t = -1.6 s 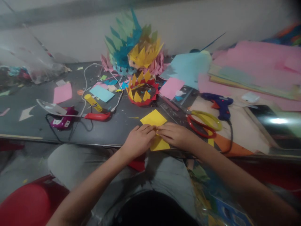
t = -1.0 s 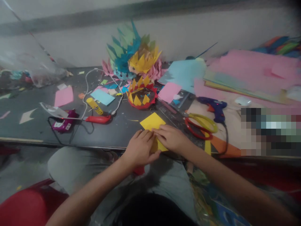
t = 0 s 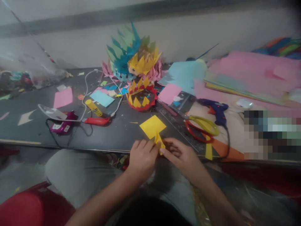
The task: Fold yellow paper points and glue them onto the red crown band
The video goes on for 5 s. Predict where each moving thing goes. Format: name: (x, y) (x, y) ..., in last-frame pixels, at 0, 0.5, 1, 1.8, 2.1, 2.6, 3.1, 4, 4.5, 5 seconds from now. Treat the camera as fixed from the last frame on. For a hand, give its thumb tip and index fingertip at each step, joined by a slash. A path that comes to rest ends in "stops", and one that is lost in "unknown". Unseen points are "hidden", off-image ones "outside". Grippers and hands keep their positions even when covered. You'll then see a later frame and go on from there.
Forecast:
left hand: (158, 150)/(160, 144) (154, 138)/(155, 140) (150, 132)/(150, 132) (152, 135)/(152, 135) (153, 137)/(153, 136) (154, 138)/(155, 136) (154, 138)/(155, 136) (154, 137)/(154, 134) (159, 150)/(155, 133) (151, 151)/(152, 139)
right hand: (161, 149)/(160, 143) (164, 137)/(162, 138) (160, 132)/(163, 134) (162, 132)/(155, 132) (161, 132)/(156, 132) (162, 133)/(156, 134) (162, 133)/(155, 135) (160, 134)/(155, 135) (158, 130)/(152, 128) (160, 131)/(155, 128)

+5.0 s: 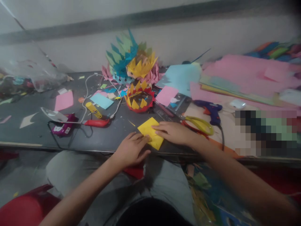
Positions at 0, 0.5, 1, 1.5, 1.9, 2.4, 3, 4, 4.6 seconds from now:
left hand: (149, 151)/(151, 139) (151, 133)/(152, 128) (147, 134)/(149, 135) (146, 135)/(149, 136) (146, 133)/(147, 134) (147, 134)/(147, 135) (146, 134)/(148, 134) (147, 139)/(148, 135) (152, 144)/(153, 138)
right hand: (158, 131)/(154, 129) (160, 136)/(162, 136) (155, 132)/(152, 128) (155, 135)/(152, 135) (154, 131)/(151, 126) (155, 133)/(152, 134) (156, 133)/(151, 134) (156, 133)/(152, 134) (158, 133)/(154, 131)

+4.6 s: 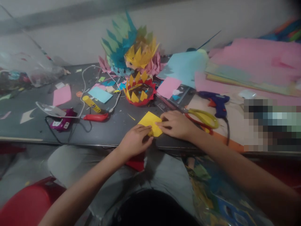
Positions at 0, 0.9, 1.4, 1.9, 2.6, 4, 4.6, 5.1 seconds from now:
left hand: (152, 137)/(153, 132) (150, 137)/(153, 132) (149, 133)/(153, 132) (149, 133)/(151, 131) (148, 134)/(151, 132) (151, 131)/(154, 133) (150, 136)/(152, 134) (154, 139)/(155, 132)
right hand: (159, 126)/(155, 125) (165, 124)/(162, 123) (161, 123)/(159, 123) (164, 122)/(159, 124) (166, 124)/(160, 121) (159, 127)/(159, 129) stops

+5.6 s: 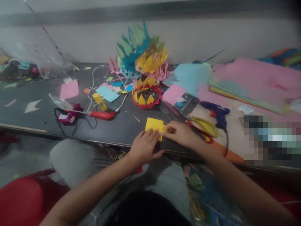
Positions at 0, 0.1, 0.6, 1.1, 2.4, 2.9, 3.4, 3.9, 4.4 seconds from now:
yellow folded paper point: (162, 130) (162, 130) (164, 130) (164, 130) (163, 131) (166, 130) (165, 131) (166, 130) (161, 136)
left hand: (164, 151)/(160, 133) (164, 151)/(160, 134) (165, 151)/(161, 134) (164, 153)/(160, 133) (155, 135)/(157, 132) (161, 136)/(165, 127) (161, 136)/(162, 126) (167, 130)/(164, 128) (153, 131)/(153, 134)
right hand: (162, 132)/(167, 134) (163, 132)/(168, 135) (161, 132)/(172, 135) (162, 130)/(174, 133) (168, 136)/(172, 133) (167, 135)/(168, 129) (169, 136)/(169, 129) (167, 124)/(165, 123) (159, 131)/(157, 130)

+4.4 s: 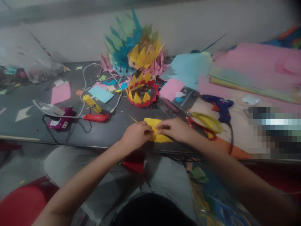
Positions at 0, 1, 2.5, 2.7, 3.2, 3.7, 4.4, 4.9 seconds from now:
left hand: (151, 132)/(152, 135) (146, 135)/(150, 134) (154, 140)/(148, 139) (156, 141)/(153, 138) (152, 140)/(152, 140) (155, 139)/(153, 139) (155, 136)/(157, 136) (155, 138)/(156, 138)
right hand: (158, 131)/(155, 130) (162, 134)/(155, 136) (167, 143)/(162, 141) (164, 141)/(159, 137) (160, 140)/(157, 139) (160, 141)/(158, 138) (160, 132)/(160, 135) (159, 131)/(162, 135)

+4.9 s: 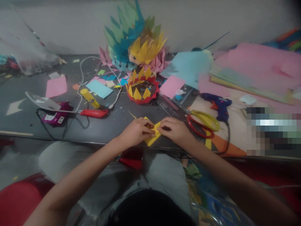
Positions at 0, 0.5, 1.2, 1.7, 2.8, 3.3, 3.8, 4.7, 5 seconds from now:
yellow folded paper point: (157, 129) (157, 128) (158, 128) (159, 127) (156, 114) (158, 110) stops
yellow paper square: (150, 135) (150, 135) (150, 135) (150, 135) (147, 131) (156, 137) (153, 125) stops
yellow paper square: hidden hidden hidden hidden hidden hidden (145, 141) (153, 136) (153, 136)
left hand: (154, 135)/(156, 134) (153, 139)/(152, 141) (157, 147)/(154, 136) (160, 152)/(156, 133) (149, 145)/(152, 140) (153, 150)/(157, 149) (138, 132)/(145, 138) (140, 127)/(145, 126) (139, 129)/(145, 129)
right hand: (158, 128)/(161, 132) (158, 127)/(161, 131) (158, 128)/(160, 131) (157, 128)/(163, 131) (159, 121)/(157, 116) (160, 130)/(157, 129) (157, 126)/(157, 118) (164, 124)/(156, 126) (162, 126)/(154, 126)

